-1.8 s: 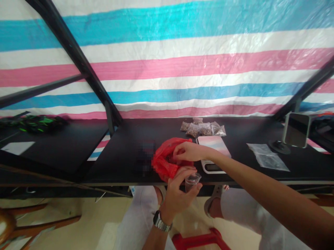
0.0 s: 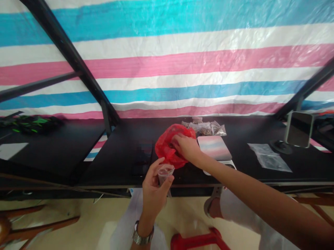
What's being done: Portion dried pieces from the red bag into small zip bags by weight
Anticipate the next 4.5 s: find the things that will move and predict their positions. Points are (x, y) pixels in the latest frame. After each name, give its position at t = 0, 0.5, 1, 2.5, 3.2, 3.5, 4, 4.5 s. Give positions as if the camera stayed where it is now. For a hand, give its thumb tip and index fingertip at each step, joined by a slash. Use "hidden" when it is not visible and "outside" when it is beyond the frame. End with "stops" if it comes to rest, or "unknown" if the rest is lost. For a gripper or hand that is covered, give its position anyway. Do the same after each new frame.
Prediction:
red plastic bag: (171, 145) (174, 148) (176, 149) (177, 147) (178, 150) (182, 154) stops
small clear zip bag: (165, 175) (166, 169) (174, 171) (178, 174) (161, 156) (161, 158) (178, 183) (187, 185)
left hand: (173, 173)/(164, 160) (168, 163)/(161, 154) (180, 169)/(168, 157) (184, 171)/(168, 152) (164, 147)/(153, 142) (163, 149)/(153, 143) (186, 180)/(172, 165) (193, 182)/(180, 167)
right hand: (175, 143)/(172, 142) (178, 153)/(174, 152) (183, 145)/(184, 149) (181, 141)/(182, 141) (175, 148)/(174, 147) (187, 158)/(184, 158) (191, 157)/(190, 157) (192, 168)/(192, 167)

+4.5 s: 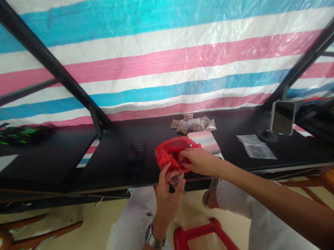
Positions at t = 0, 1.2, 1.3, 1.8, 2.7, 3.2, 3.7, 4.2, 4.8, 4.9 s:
red plastic bag: (172, 153) (165, 152) (165, 152) (165, 152) (170, 144) (168, 149) (164, 149) (168, 146) (167, 151) (166, 150)
small clear zip bag: (176, 181) (174, 179) (174, 179) (172, 176) (156, 179) (155, 172) (146, 178) (150, 169) (149, 168) (148, 167)
small clear plastic scoop cup: hidden (171, 166) (171, 167) (174, 152) hidden hidden hidden hidden hidden hidden
left hand: (182, 178)/(170, 164) (180, 175)/(164, 158) (180, 174)/(164, 158) (179, 174)/(161, 157) (165, 175)/(155, 166) (159, 166)/(149, 160) (150, 173)/(140, 168) (148, 161)/(144, 159) (143, 159)/(142, 156) (143, 159)/(142, 157)
right hand: (182, 164)/(181, 163) (176, 170)/(171, 169) (176, 172)/(170, 171) (176, 157)/(172, 154) (170, 161)/(167, 161) (170, 150)/(171, 148) (169, 145)/(170, 145) (161, 153)/(160, 152) (166, 154)/(161, 155) (164, 150)/(161, 152)

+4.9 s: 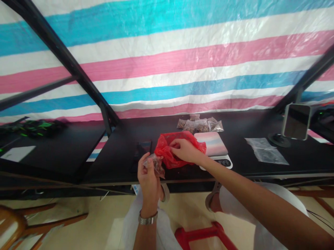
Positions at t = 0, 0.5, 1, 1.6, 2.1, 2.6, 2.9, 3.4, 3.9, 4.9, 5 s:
red plastic bag: (175, 149) (167, 148) stops
small clear zip bag: (155, 165) (165, 166) (172, 169) (171, 169) (174, 172) (178, 171) (177, 170) (177, 171) (176, 168) (171, 167) (170, 167)
small clear plastic scoop cup: hidden (175, 147) (169, 157) (180, 151) (185, 149) hidden hidden hidden (181, 153) hidden hidden
left hand: (151, 156)/(149, 154) (172, 163)/(158, 154) (177, 164)/(164, 153) (177, 167)/(165, 156) (180, 171)/(171, 158) (183, 170)/(177, 160) (184, 170)/(178, 160) (184, 170)/(180, 161) (182, 168)/(171, 156) (177, 166)/(170, 158) (175, 164)/(168, 158)
right hand: (171, 148)/(168, 151) (174, 143)/(175, 146) (174, 162)/(167, 156) (179, 150)/(178, 151) (183, 148)/(183, 148) (181, 156)/(180, 156) (183, 150)/(183, 152) (183, 155)/(183, 157) (179, 149)/(179, 152) (182, 145)/(183, 144) (182, 144)/(184, 143)

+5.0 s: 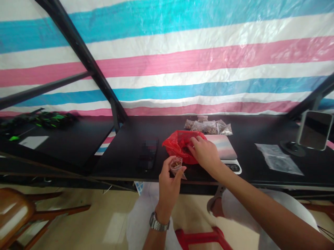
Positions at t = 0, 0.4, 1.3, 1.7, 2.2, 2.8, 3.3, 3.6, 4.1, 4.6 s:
red plastic bag: (180, 146) (180, 146) (180, 146) (180, 146) (180, 146) (180, 146) (191, 147) (187, 144) (180, 142) (179, 147)
small clear zip bag: (176, 167) (173, 163) (175, 166) (175, 164) (181, 168) (223, 148) (222, 148) stops
small clear plastic scoop cup: hidden hidden (176, 156) (186, 145) (190, 152) (190, 152) (190, 152) hidden hidden hidden
left hand: (182, 164)/(175, 157) (179, 159)/(172, 153) (182, 161)/(174, 152) (182, 162)/(174, 154) (186, 167)/(179, 156) (193, 163)/(195, 156) (199, 163)/(196, 156) (190, 159)/(191, 158) (181, 150)/(180, 151) (206, 166)/(209, 165)
right hand: (189, 145)/(191, 144) (184, 146)/(186, 146) (180, 159)/(173, 152) (185, 147)/(183, 142) (187, 167)/(186, 169) (228, 137)/(229, 140) (229, 135)/(226, 136) (245, 135)/(240, 136) (253, 140)/(246, 140) (218, 137)/(217, 137)

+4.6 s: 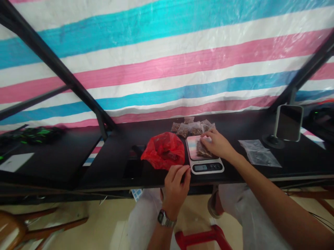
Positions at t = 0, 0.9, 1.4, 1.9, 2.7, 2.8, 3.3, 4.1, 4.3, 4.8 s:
small clear zip bag: (204, 148) (158, 175) (167, 175) (181, 174) (172, 174) (171, 172) (169, 171) (147, 172) (151, 171) (150, 168)
small clear plastic scoop cup: hidden hidden hidden hidden (170, 147) (168, 149) (163, 163) hidden hidden hidden
left hand: (186, 170)/(189, 168) (158, 179)/(168, 179) (174, 176)/(171, 174) (187, 175)/(183, 177) (177, 176)/(175, 174) (176, 174)/(174, 172) (175, 169)/(174, 166) (149, 166)/(151, 163) (153, 165)/(154, 163) (146, 161)/(153, 159)
right hand: (201, 138)/(201, 138) (164, 157)/(160, 157) (172, 150)/(170, 149) (177, 153)/(176, 152) (168, 144)/(170, 147) (165, 147)/(168, 149) (168, 166)/(162, 160) (164, 156)/(165, 153) (163, 157)/(165, 154) (160, 158)/(161, 158)

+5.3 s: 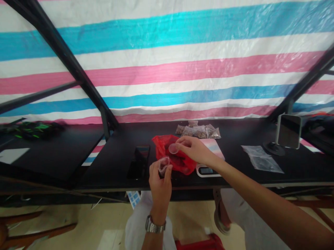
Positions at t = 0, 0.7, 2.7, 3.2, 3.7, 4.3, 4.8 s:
small clear zip bag: (164, 167) (164, 168) hidden (165, 167) (164, 166) (162, 170) (198, 142)
small clear plastic scoop cup: (174, 148) (169, 149) hidden (170, 151) (167, 150) hidden hidden
right hand: (174, 145)/(174, 147) (171, 154)/(171, 152) (174, 152)/(174, 154) (173, 152)/(172, 152) (172, 153)/(169, 149) (169, 169)/(168, 163) (205, 135)/(202, 133)

